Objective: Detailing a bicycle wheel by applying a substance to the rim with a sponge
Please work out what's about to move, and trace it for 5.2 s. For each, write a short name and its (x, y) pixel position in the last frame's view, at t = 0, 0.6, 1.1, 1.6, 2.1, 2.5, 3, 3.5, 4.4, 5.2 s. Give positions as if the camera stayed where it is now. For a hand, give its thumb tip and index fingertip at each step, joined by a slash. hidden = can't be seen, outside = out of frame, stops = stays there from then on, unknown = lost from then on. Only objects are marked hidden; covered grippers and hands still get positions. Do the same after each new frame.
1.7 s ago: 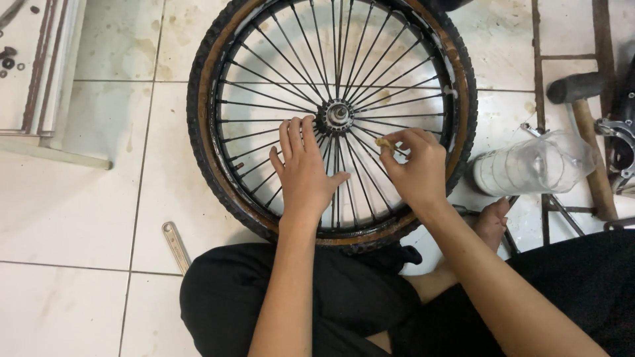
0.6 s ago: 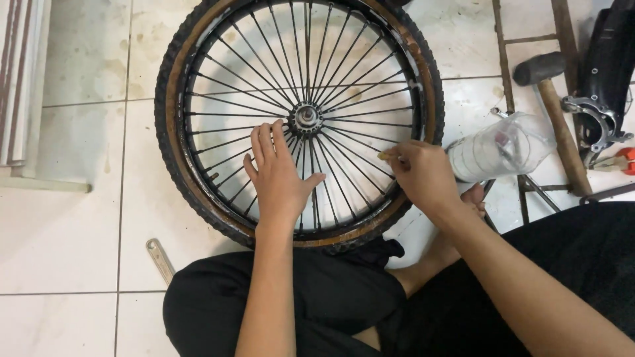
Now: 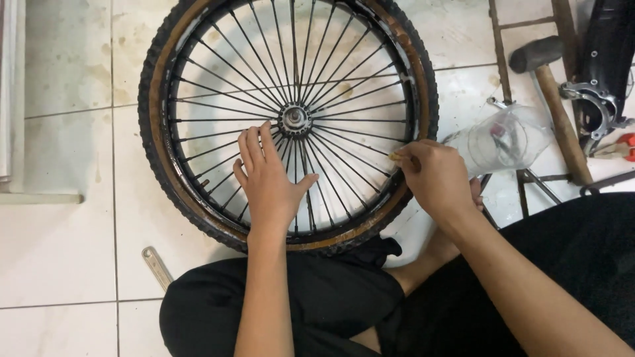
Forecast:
bicycle wheel with tan-wall tire: (291, 119) (293, 120) (296, 121) (297, 121) (296, 120) (295, 122) (295, 122) (301, 114) (310, 113) (312, 113)
small yellow sponge: (396, 157) (394, 195) (407, 168) (404, 176) (405, 174) (398, 186) (406, 169) (456, 153) (501, 144) hidden
left hand: (314, 182)/(268, 125) (329, 169)/(268, 125) (357, 179)/(288, 136) (341, 182)/(290, 140) (329, 189)/(288, 137) (314, 199)/(278, 132) (284, 194)/(252, 131) (326, 159)/(270, 129) (347, 165)/(291, 127) (347, 166)/(295, 127)
right hand: (404, 159)/(402, 154) (402, 199)/(399, 195) (409, 173)/(409, 167) (407, 182)/(407, 176) (409, 178)/(407, 176) (404, 191)/(401, 185) (408, 176)/(408, 172) (455, 169)/(455, 155) (526, 143)/(487, 137) (512, 150)/(500, 156)

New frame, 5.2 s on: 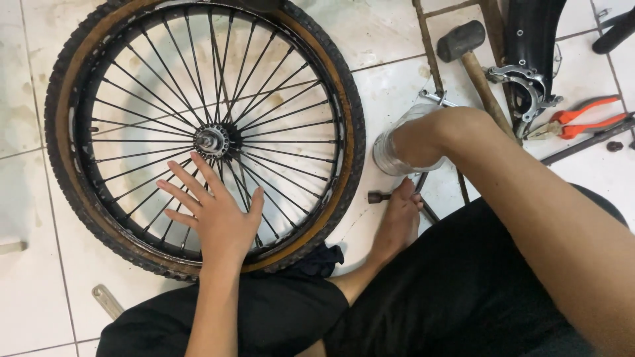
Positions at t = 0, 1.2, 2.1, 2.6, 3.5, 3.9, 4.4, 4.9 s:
bicycle wheel with tan-wall tire: (208, 140) (208, 138) (206, 141) (204, 142) (199, 144) (197, 144) (193, 150) (193, 152)
small yellow sponge: hidden (435, 124) (430, 127) (426, 130) (423, 137) (426, 137) (443, 115) (325, 185)
left hand: (258, 187)/(192, 157) (260, 189)/(191, 157) (258, 191)/(190, 159) (254, 198)/(188, 161) (251, 194)/(183, 162) (250, 194)/(181, 162) (254, 191)/(186, 169) (267, 203)/(188, 172)
right hand: (420, 152)/(416, 156) (429, 144)/(413, 144) (426, 144)/(409, 151) (412, 152)/(411, 144) (419, 153)/(406, 160) (422, 160)/(405, 161) (428, 140)/(416, 134) (335, 204)/(324, 190)

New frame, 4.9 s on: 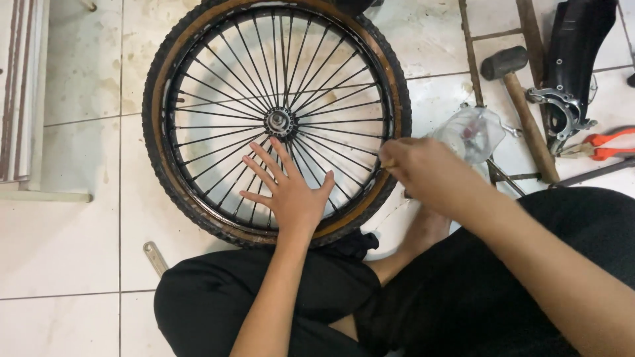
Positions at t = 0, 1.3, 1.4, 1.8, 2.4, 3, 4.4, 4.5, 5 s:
small yellow sponge: (387, 162) (368, 169) (361, 184) (369, 177) (366, 186) (381, 163) (367, 191) (372, 179) (363, 189)
left hand: (330, 175)/(270, 139) (283, 186)/(254, 137) (278, 184)/(255, 136) (283, 177)/(257, 140) (320, 172)/(265, 136) (307, 178)/(270, 137) (300, 186)/(272, 131) (289, 189)/(265, 130) (285, 167)/(253, 125)
right hand: (395, 178)/(385, 166) (369, 176)/(367, 178) (366, 192)/(361, 192) (368, 180)/(367, 180) (362, 191)/(363, 185) (382, 168)/(382, 165) (366, 197)/(363, 193) (370, 186)/(369, 180) (361, 195)/(360, 189)

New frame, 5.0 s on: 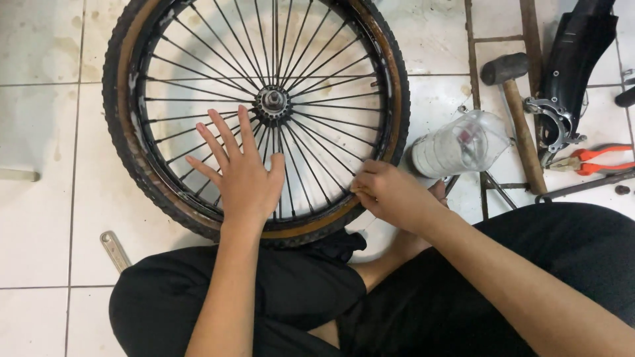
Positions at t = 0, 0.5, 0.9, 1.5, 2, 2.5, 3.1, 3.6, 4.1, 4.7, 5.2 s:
small yellow sponge: (357, 188) (370, 165) (355, 176) (371, 161) (363, 175) (356, 177) (357, 176) (377, 156) (351, 185) (356, 178) (366, 167)
left hand: (274, 158)/(240, 108) (280, 167)/(250, 104) (251, 164)/(236, 115) (309, 178)/(259, 118) (265, 180)/(248, 115) (303, 165)/(250, 110) (274, 174)/(250, 109) (266, 161)/(248, 104) (311, 158)/(247, 112) (273, 176)/(250, 112) (289, 160)/(247, 112)
right hand: (355, 195)/(354, 188) (372, 168)/(370, 164) (351, 181)/(356, 173) (372, 169)/(372, 159) (361, 178)/(364, 177) (355, 180)/(357, 179) (357, 182)/(359, 179) (377, 159)/(374, 155) (351, 190)/(348, 184) (358, 185)/(360, 180) (366, 172)/(370, 171)

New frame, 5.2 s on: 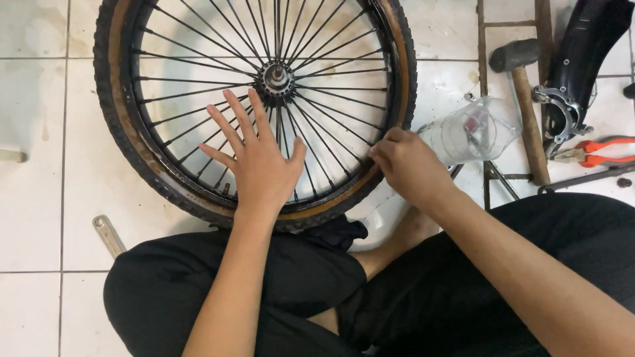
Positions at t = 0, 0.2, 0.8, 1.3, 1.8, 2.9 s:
small yellow sponge: (373, 153) (360, 169) (361, 167) (375, 148) (356, 173) (380, 141)
left hand: (294, 144)/(250, 91) (296, 154)/(251, 90) (248, 148)/(239, 90) (324, 137)/(260, 90) (319, 157)/(253, 102) (265, 164)/(254, 92)
right hand: (373, 159)/(376, 157) (359, 175)/(362, 172) (361, 176)/(365, 171) (375, 150)/(378, 153) (354, 178)/(362, 177) (382, 147)/(384, 145)

